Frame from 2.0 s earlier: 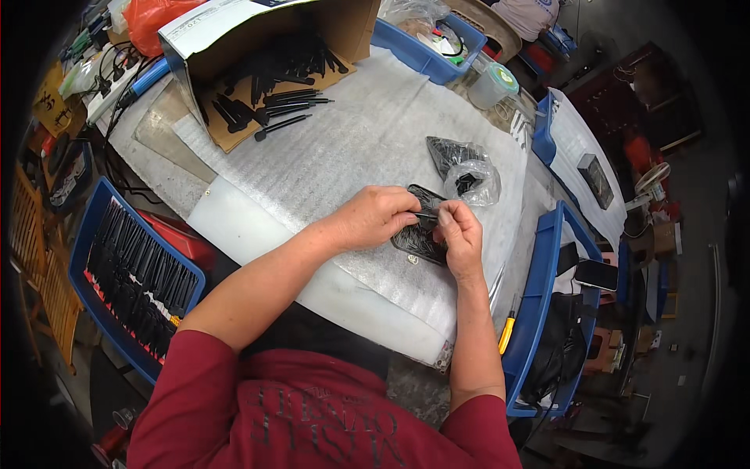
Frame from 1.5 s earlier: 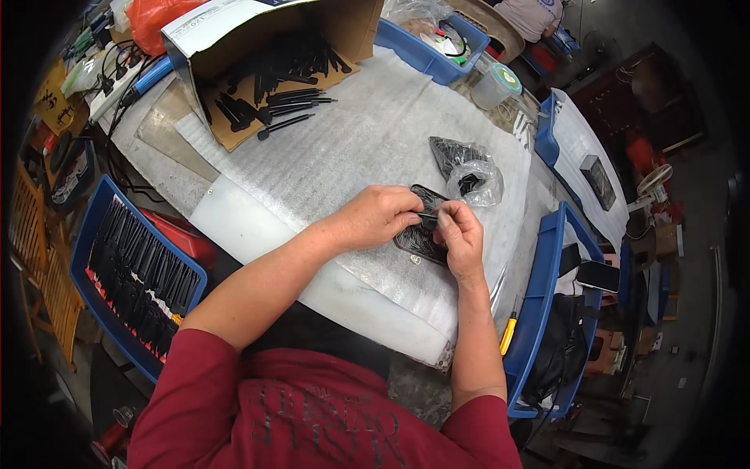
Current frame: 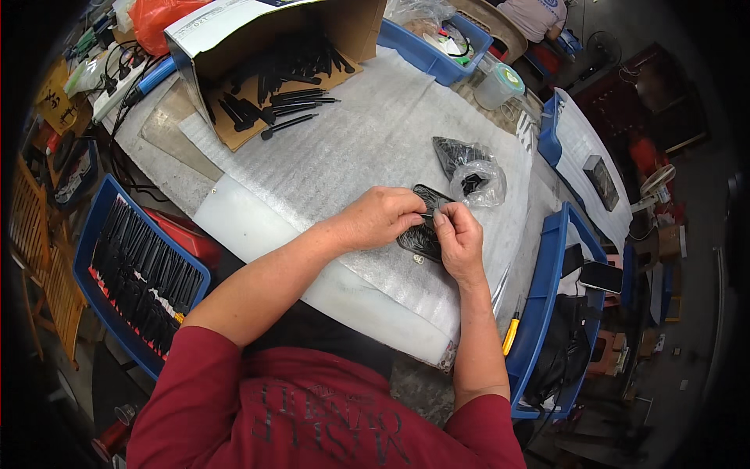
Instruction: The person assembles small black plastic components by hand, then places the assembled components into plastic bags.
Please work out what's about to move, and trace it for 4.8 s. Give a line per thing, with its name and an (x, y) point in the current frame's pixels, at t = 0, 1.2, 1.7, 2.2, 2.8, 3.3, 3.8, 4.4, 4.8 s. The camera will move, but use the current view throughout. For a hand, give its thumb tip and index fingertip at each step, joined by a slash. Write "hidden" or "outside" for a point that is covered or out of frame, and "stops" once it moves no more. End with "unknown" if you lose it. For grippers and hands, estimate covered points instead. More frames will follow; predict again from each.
black plastic stick: (428, 216) (428, 213) (433, 215) (439, 198) (359, 169) (109, 247) (118, 275) (124, 225) (139, 214)
left hand: (420, 220)/(421, 210) (421, 218)/(421, 210) (423, 219)/(423, 211) (424, 217)/(420, 215) (351, 185)/(349, 171) (112, 254)/(110, 250) (121, 279)/(117, 277) (127, 229)/(124, 226) (141, 229)/(144, 217)
right hand: (439, 213)/(438, 218) (439, 214)/(438, 219) (443, 213)/(443, 222) (451, 206)/(451, 216) (479, 192)/(471, 187) (496, 193)/(491, 183) (496, 192)/(492, 181) (498, 195)/(492, 188) (500, 198)/(495, 190)

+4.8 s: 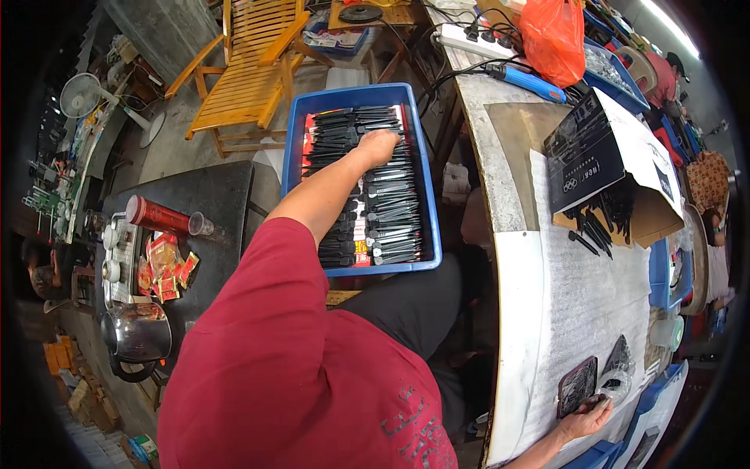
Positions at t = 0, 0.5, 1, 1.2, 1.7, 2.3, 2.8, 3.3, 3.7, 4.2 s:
black plastic stick: (584, 244) (584, 244) (584, 244) (589, 244) (597, 288) (596, 349) (592, 360) (593, 360) (590, 363) (588, 369)
left hand: (388, 147)/(397, 143) (415, 149)/(420, 139) (574, 253)/(583, 248) (579, 242)/(582, 241) (591, 283)/(596, 279) (590, 349)/(597, 347) (586, 358)/(595, 356) (587, 357)/(595, 358) (584, 359)/(591, 359) (580, 364)/(589, 364)
right hand: (607, 402)/(609, 394) (604, 399)/(603, 395) (602, 401)/(601, 396) (600, 395)/(598, 390) (607, 397)/(604, 393) (584, 380)/(587, 380) (578, 377)/(580, 378) (588, 383)/(593, 380) (591, 383)/(590, 378) (601, 384)/(598, 381)

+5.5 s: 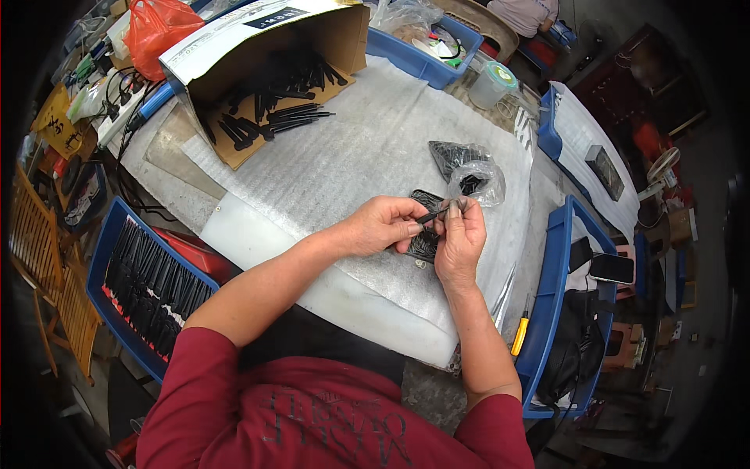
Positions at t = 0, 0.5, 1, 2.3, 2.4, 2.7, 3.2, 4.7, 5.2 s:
black plastic stick: (427, 218) (425, 210) (415, 205) (419, 206) (419, 206) (419, 209) (418, 209) (420, 213) (422, 217)
left hand: (421, 226)/(430, 225) (417, 222)/(427, 216) (409, 214)/(418, 205) (410, 213)/(420, 205) (411, 213)/(420, 206) (415, 216)/(424, 210) (417, 217)/(419, 207) (410, 221)/(415, 209) (412, 226)/(415, 214)
right hand: (452, 203)/(451, 204) (466, 200)/(459, 199) (476, 191)/(476, 187) (463, 203)/(466, 197) (459, 204)/(463, 198) (438, 210)/(443, 203) (430, 215)/(435, 208) (444, 209)/(443, 208) (442, 208)/(438, 218)

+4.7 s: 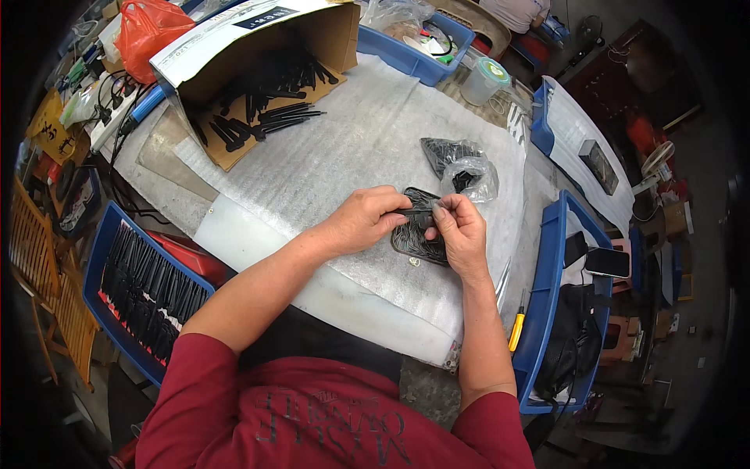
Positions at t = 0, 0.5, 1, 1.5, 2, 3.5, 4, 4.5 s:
right hand: (438, 207)/(436, 205) (436, 206)/(431, 215) (429, 212)/(430, 218) (432, 213)/(431, 218) (430, 214)/(429, 218) (433, 211)/(430, 217) (435, 209)/(429, 212) (430, 212)/(431, 220)

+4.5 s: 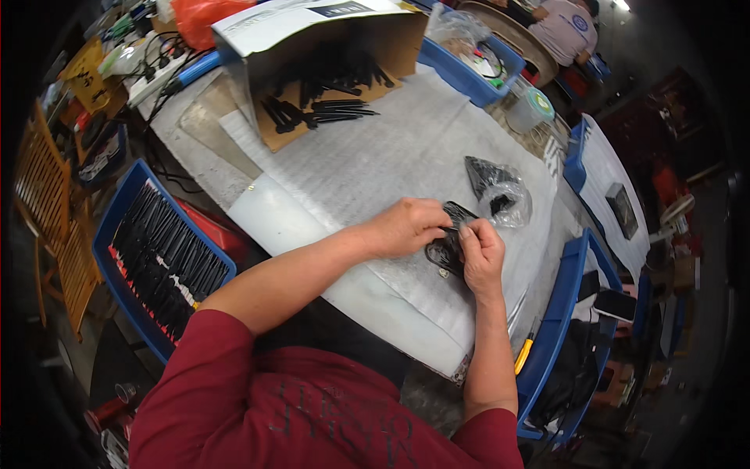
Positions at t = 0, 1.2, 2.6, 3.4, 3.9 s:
black plastic stick: (450, 229) (458, 226) (140, 200) hidden hidden
left hand: (442, 234)/(447, 225) (441, 244)/(444, 233) (141, 208)/(144, 202) (149, 194)/(151, 190) (268, 177)/(271, 167)
right hand: (463, 227)/(462, 235) (469, 224)/(472, 238) (510, 218)/(504, 210) (512, 227)/(507, 221) (494, 229)/(486, 230)

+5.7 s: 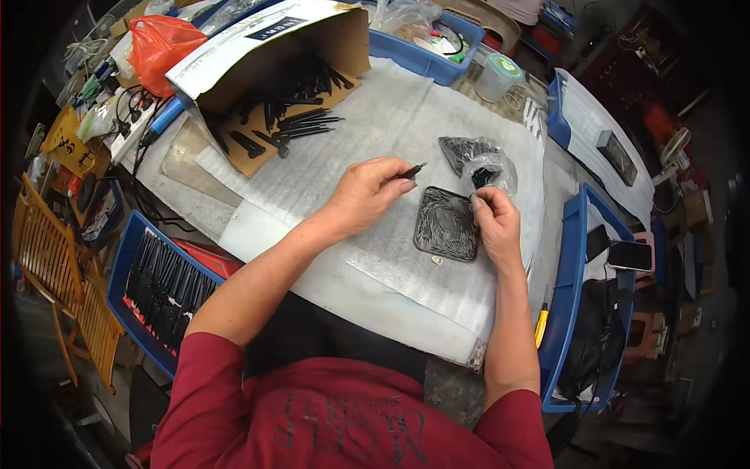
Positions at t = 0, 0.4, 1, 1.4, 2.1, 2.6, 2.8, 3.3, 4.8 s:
black plastic stick: (409, 174) (412, 183) (420, 195) (423, 203) (428, 215) (431, 220) (433, 222) (425, 212) (429, 206)
left hand: (407, 184)/(408, 176) (413, 195)/(412, 189) (419, 205)/(418, 197) (422, 213)/(422, 202) unknown
right hand: (476, 196)/(473, 198) (461, 221)/(464, 218) (468, 214)/(470, 211) (468, 210)/(469, 205) (458, 218)/(463, 209) (456, 227)/(457, 215) (452, 226)/(455, 213) (480, 194)/(476, 189) (487, 180)/(492, 179)

